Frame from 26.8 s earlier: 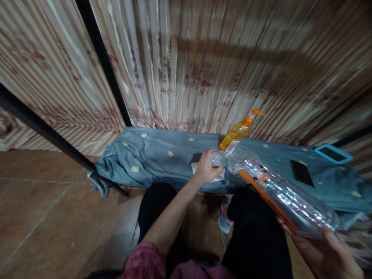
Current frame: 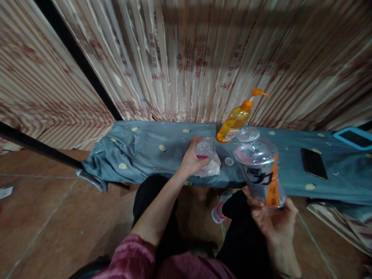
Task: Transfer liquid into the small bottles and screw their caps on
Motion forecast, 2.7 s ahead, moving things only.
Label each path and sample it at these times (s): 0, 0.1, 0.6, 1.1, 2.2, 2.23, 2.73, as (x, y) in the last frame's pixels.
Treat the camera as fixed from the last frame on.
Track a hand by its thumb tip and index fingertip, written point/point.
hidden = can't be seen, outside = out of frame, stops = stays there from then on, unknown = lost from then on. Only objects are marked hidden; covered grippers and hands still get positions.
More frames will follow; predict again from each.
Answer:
large clear plastic bottle with orange label: (260, 170) (260, 171) (242, 178) (188, 186) (168, 142) (168, 142) (175, 135)
translucent white bottle cap: (229, 161) (229, 161) (229, 161) (229, 161) (231, 161) (233, 159) (190, 118)
left hand: (209, 159)/(202, 137) (208, 160)/(201, 137) (205, 164)/(191, 141) (206, 214)/(200, 195) (177, 154)/(166, 145) (177, 154)/(167, 145) (180, 151)/(167, 137)
right hand: (285, 199)/(259, 181) (284, 199)/(257, 181) (256, 200)/(228, 191) (215, 196)/(197, 201) (229, 162)/(232, 157) (231, 160)/(234, 155) (190, 125)/(186, 115)

